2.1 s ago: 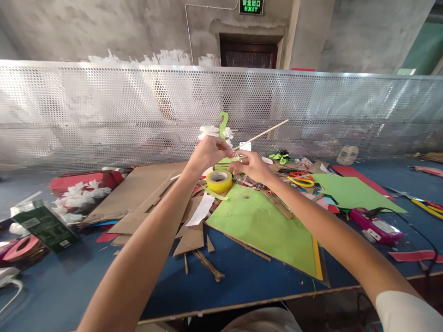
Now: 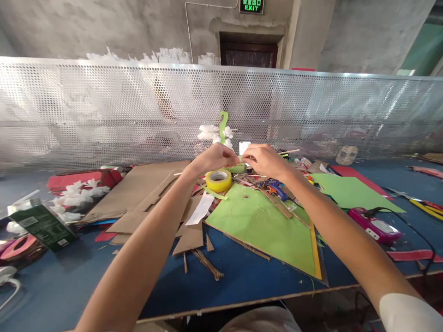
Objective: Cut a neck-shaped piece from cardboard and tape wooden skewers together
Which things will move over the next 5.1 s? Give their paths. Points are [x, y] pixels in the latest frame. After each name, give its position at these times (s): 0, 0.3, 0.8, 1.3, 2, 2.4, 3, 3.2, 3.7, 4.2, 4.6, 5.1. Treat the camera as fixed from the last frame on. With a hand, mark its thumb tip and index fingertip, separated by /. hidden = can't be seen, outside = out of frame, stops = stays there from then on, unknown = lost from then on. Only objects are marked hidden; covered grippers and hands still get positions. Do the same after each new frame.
wooden skewers taped together: [237, 162] [238, 163] [238, 164] [237, 165] [242, 152] [240, 154] [241, 159] [244, 160] [244, 165] stops
left hand: [238, 162]/[238, 165] [239, 162]/[237, 165] [237, 166]/[238, 168] [230, 169]/[234, 173] [238, 151]/[231, 160] [244, 159]/[242, 159] [246, 166]/[243, 165] [246, 164]/[243, 167] [244, 173]/[243, 171] [244, 171]/[242, 173] [244, 172]/[239, 174] [249, 170]/[244, 171]
right hand: [243, 159]/[242, 165] [243, 158]/[242, 163] [242, 163]/[242, 167] [241, 166]/[238, 168] [252, 155]/[251, 158] [246, 158]/[245, 159] [244, 160]/[241, 161] [245, 160]/[242, 161] [241, 165]/[244, 167] [242, 167]/[243, 169] [241, 166]/[244, 165] [242, 167]/[243, 164]

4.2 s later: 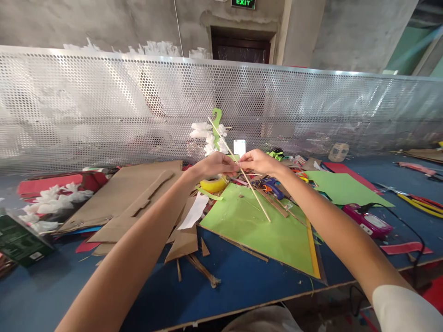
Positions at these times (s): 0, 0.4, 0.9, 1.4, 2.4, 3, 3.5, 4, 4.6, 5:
right hand: [237, 166]/[238, 168] [236, 165]/[239, 164] [237, 166]/[239, 163] [239, 167]/[242, 166] [238, 166]/[241, 164] [239, 168]/[239, 164] [237, 170]/[240, 166] [240, 165]/[245, 160] [238, 166]/[245, 162] [240, 165]/[239, 165]

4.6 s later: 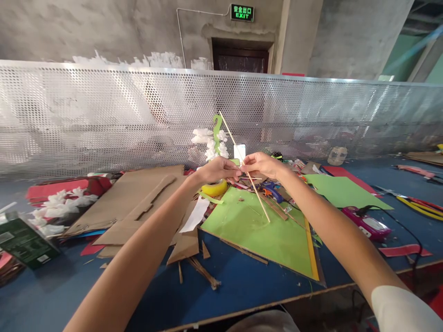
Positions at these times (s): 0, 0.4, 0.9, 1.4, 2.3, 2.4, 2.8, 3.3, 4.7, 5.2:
wooden skewers taped together: [244, 166] [244, 168] [243, 169] [238, 163] [238, 162] [238, 163] [238, 163] [238, 164] [232, 157] [235, 157]
left hand: [242, 175]/[241, 177] [240, 175]/[239, 177] [241, 177]/[240, 179] [239, 168]/[236, 172] [231, 161]/[234, 162] [229, 160]/[233, 161] [231, 163]/[235, 165] [234, 167]/[236, 172] [239, 157]/[234, 159] [237, 156]/[236, 163]
right hand: [238, 171]/[244, 166] [240, 170]/[239, 169] [236, 173]/[241, 170] [237, 169]/[239, 166] [248, 165]/[245, 164] [247, 164]/[244, 163] [247, 164]/[245, 163] [240, 166]/[239, 163] [230, 164]/[232, 162] [233, 162]/[236, 162]

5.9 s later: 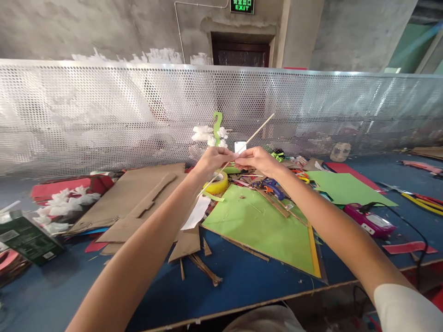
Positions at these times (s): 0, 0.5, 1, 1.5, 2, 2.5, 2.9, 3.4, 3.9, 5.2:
wooden skewers taped together: [234, 156] [232, 160] [231, 160] [232, 159] [231, 163] [231, 163] [234, 164] stops
left hand: [242, 156]/[234, 160] [238, 156]/[239, 161] [237, 161]/[234, 164] [240, 161]/[237, 162] [237, 163]/[235, 164] [234, 166]/[231, 165] [239, 170]/[236, 165] [235, 167]/[235, 165] [235, 169]/[235, 168] [240, 168]/[234, 172]

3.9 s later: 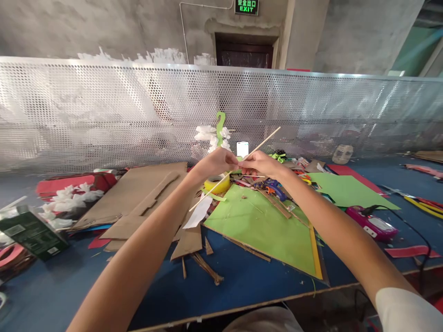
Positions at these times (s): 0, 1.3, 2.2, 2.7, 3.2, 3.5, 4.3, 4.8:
wooden skewers taped together: [237, 166] [238, 165] [238, 164] [243, 157] [244, 156] [243, 152] stops
left hand: [238, 169]/[238, 168] [243, 169]/[236, 172] [239, 169]/[240, 166] [235, 167]/[235, 165] [235, 165]/[236, 165] [236, 160]/[235, 159] [235, 156]/[236, 161] [235, 157]/[237, 163]
right hand: [235, 166]/[241, 170] [236, 161]/[244, 164] [238, 159]/[243, 160] [246, 151]/[249, 151] [246, 148]/[250, 151] [245, 150]/[248, 148] [242, 148]/[247, 153] [245, 146]/[246, 152]

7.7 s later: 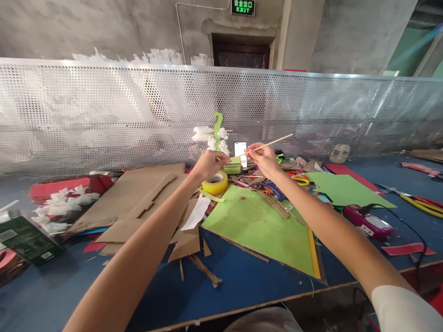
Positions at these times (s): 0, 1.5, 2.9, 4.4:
wooden skewers taped together: [241, 155] [240, 154] [241, 154] [225, 178]
left hand: [229, 161]/[228, 165] [231, 163]/[227, 161] [221, 165]/[223, 169] [195, 182]/[195, 184]
right hand: [246, 150]/[250, 149] [245, 153]/[249, 147] [256, 145]/[258, 145] [253, 184]/[250, 184]

